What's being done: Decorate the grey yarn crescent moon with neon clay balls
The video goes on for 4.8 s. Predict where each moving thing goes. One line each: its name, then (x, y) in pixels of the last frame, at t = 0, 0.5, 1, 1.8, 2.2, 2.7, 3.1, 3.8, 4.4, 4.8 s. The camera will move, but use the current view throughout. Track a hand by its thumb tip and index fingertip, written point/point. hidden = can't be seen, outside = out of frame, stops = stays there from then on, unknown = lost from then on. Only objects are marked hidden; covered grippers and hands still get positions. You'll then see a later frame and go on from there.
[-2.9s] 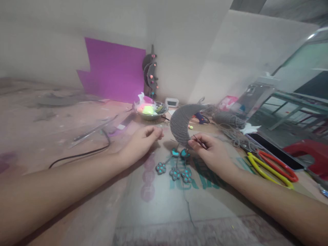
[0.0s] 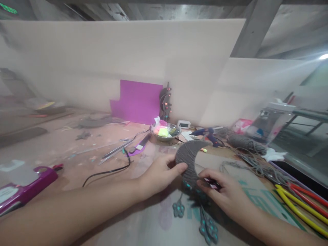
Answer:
grey yarn crescent moon with paw charms: (186, 159) (187, 164) (185, 185) (187, 184) (187, 184) (188, 189) (189, 192) stops
small black thread snips: (212, 183) (218, 163) (210, 192) (212, 190) (206, 167) (203, 174) (205, 173) stops
left hand: (190, 164)/(190, 165) (193, 171)/(189, 174) (189, 167)/(186, 161) (187, 165)/(184, 170) (184, 170)/(191, 174) (186, 175)/(196, 170) (186, 177)/(196, 170) (187, 177)/(196, 174) (187, 177)/(197, 174) (187, 177)/(195, 176)
right hand: (198, 180)/(200, 188) (206, 162)/(200, 163) (195, 191)/(200, 199) (196, 189)/(199, 196) (208, 169)/(201, 162) (204, 177)/(201, 166) (207, 177)/(202, 167) (209, 179)/(202, 169) stops

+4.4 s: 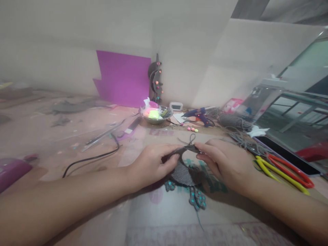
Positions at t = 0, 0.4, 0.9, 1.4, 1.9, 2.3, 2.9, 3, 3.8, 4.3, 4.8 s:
grey yarn crescent moon with paw charms: (180, 170) (180, 171) (180, 170) (173, 151) (169, 147) (175, 134) (174, 133) (172, 129) (174, 129) (173, 130) (171, 138)
small black thread snips: (198, 152) (198, 151) (199, 149) (206, 137) (198, 154) (202, 151) (202, 145) (201, 145) (203, 143) (203, 146) (193, 166)
left hand: (177, 156)/(188, 152) (178, 156)/(186, 154) (177, 155)/(186, 152) (172, 137)/(172, 143) (167, 130)/(168, 139) (164, 130)/(165, 134) (170, 135)/(168, 148) (169, 133)/(168, 147) (171, 136)/(170, 146) (173, 139)/(173, 138) (180, 145)/(180, 143)
right hand: (200, 156)/(194, 148) (201, 155)/(195, 148) (203, 154)/(196, 146) (198, 138)/(196, 144) (188, 156)/(186, 157) (193, 152)/(193, 157) (194, 146)/(189, 152) (193, 147)/(189, 152) (192, 146)/(192, 151) (191, 148)/(193, 154) (187, 165)/(181, 158)

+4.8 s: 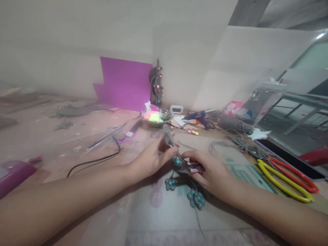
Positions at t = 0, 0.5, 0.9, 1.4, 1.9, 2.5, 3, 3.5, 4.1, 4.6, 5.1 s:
grey yarn crescent moon with paw charms: (171, 141) (169, 135) (175, 138) (179, 143) (182, 150) (183, 154) (184, 155) (185, 152) (184, 152) (184, 154) (184, 151)
small black thread snips: (193, 169) (181, 186) (196, 147) (197, 146) (192, 155) (189, 154) (190, 155) (197, 146) (190, 153) (191, 155) (202, 139)
left hand: (180, 148)/(180, 145) (173, 143)/(170, 156) (174, 142)/(166, 150) (176, 150)/(170, 157) (178, 159)/(174, 165) (180, 163)/(177, 169) (180, 165)/(173, 172) (180, 162)/(178, 168) (179, 162)/(180, 167) (180, 164)/(179, 171) (180, 160)/(181, 164)
right hand: (187, 168)/(181, 161) (183, 196)/(174, 172) (196, 151)/(188, 142) (197, 151)/(190, 139) (193, 158)/(190, 149) (192, 157)/(191, 153) (192, 158)/(190, 153) (198, 151)/(196, 145) (193, 157)/(191, 151) (194, 157)/(191, 153) (204, 146)/(204, 140)

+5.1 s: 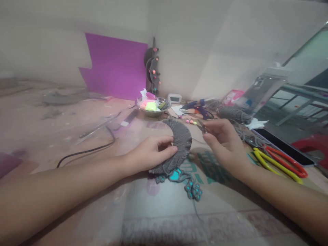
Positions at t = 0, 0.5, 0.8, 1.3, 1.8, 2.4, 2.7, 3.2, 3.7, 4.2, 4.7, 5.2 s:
grey yarn crescent moon with paw charms: (182, 140) (176, 132) (174, 130) (175, 130) (174, 130) (179, 137) (181, 140) (182, 142) (183, 143) (183, 142) (174, 129) (177, 133)
small black thread snips: (201, 127) (193, 135) (192, 139) (189, 141) (196, 135) (193, 137) (194, 138) (200, 130) (197, 133) (203, 127) (194, 134) (194, 136)
left hand: (178, 149)/(179, 153) (174, 136)/(172, 140) (172, 134)/(170, 137) (173, 135)/(171, 138) (173, 135)/(169, 139) (174, 146)/(169, 150) (176, 149)/(171, 153) (176, 151)/(171, 155) (176, 153)/(171, 157) (176, 150)/(170, 155) (172, 134)/(166, 139) (173, 141)/(168, 145)
right hand: (203, 135)/(203, 129) (194, 140)/(189, 133) (194, 143)/(189, 137) (193, 144)/(189, 139) (196, 140)/(191, 133) (195, 141)/(190, 132) (194, 142)/(190, 133) (198, 136)/(195, 126) (197, 138)/(191, 127) (202, 131)/(198, 125) (195, 138)/(191, 131) (195, 141)/(192, 133)

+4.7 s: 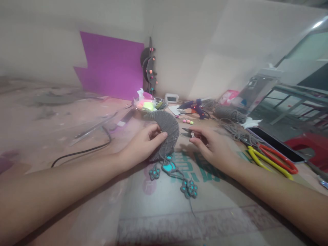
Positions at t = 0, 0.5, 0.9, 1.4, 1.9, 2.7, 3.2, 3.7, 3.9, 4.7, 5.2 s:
grey yarn crescent moon with paw charms: (171, 128) (173, 133) (174, 133) (176, 135) (169, 128) stops
small black thread snips: (190, 133) (190, 135) (196, 140) (193, 140) (203, 126) (186, 136) (185, 137) (185, 138) (185, 137) (181, 141) (182, 143)
left hand: (168, 133)/(162, 139) (170, 140)/(165, 145) (170, 140)/(164, 144) (172, 145)/(167, 149) (167, 131)/(160, 137) (167, 130)/(161, 135) (169, 132)/(161, 137) (169, 133)/(161, 138) (169, 133)/(162, 137) (167, 130)/(159, 135) (167, 130)/(161, 135)
right hand: (191, 137)/(187, 130) (191, 140)/(188, 132) (180, 139)/(187, 140) (179, 139)/(185, 146) (193, 127)/(192, 134) (188, 140)/(181, 131) (188, 140)/(182, 133) (187, 141)/(182, 134) (187, 141)/(182, 135) (186, 144)/(180, 137) (185, 146)/(181, 140)

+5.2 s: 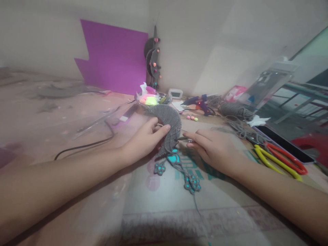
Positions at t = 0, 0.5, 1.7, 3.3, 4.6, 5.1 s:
small black thread snips: (187, 140) (206, 134) (202, 136) hidden (189, 139) (187, 141)
right hand: (190, 142)/(185, 137) (197, 136)/(193, 131) (186, 136)/(190, 143) unknown

